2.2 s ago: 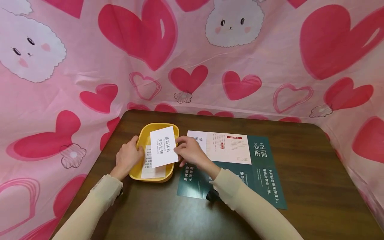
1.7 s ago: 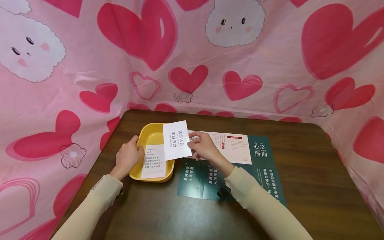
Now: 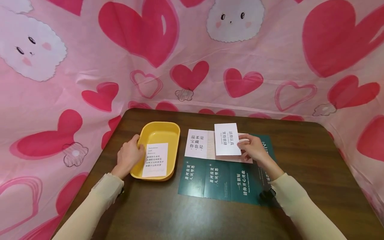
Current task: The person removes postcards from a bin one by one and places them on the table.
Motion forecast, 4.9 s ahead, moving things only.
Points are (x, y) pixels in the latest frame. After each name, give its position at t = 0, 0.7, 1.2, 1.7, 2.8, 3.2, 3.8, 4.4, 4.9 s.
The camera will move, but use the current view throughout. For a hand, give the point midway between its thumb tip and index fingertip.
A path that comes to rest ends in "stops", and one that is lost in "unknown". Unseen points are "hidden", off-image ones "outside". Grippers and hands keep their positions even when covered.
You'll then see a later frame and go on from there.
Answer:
white postcard with two lines of large Chinese text: hidden (245, 141) (259, 143) (274, 148) (290, 152) (289, 152) stops

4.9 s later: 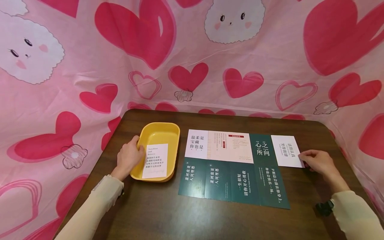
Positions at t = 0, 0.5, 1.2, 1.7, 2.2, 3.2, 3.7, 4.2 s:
right hand: (305, 157) (305, 156) (304, 156) (305, 156) (309, 150) (234, 110) (174, 128) (155, 143)

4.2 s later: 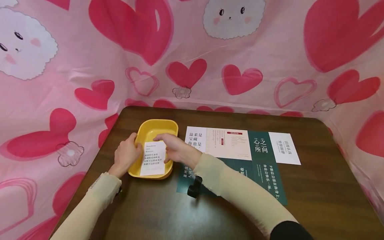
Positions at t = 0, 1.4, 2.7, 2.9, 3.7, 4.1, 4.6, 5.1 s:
white 'Sunshine and flowers' postcard: (153, 158) (150, 158) (151, 155) (153, 153) (167, 146) (173, 148) (186, 146) (199, 148)
right hand: (153, 141) (152, 143) (157, 149) (159, 147) (175, 142) (181, 143) (195, 143) (210, 144)

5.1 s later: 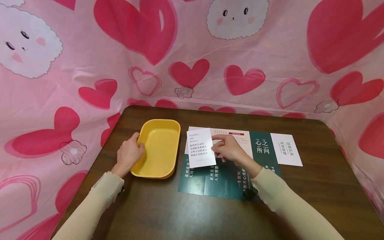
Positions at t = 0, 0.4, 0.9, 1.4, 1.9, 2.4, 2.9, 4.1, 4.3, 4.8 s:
white 'Sunshine and flowers' postcard: (201, 148) (214, 150) (230, 155) (243, 160) (253, 165) (264, 169) (274, 174) (297, 183) (300, 184) (303, 186)
right hand: (212, 144) (225, 147) (242, 153) (255, 158) (267, 164) (279, 169) (289, 175) (309, 184) (313, 185) (320, 187)

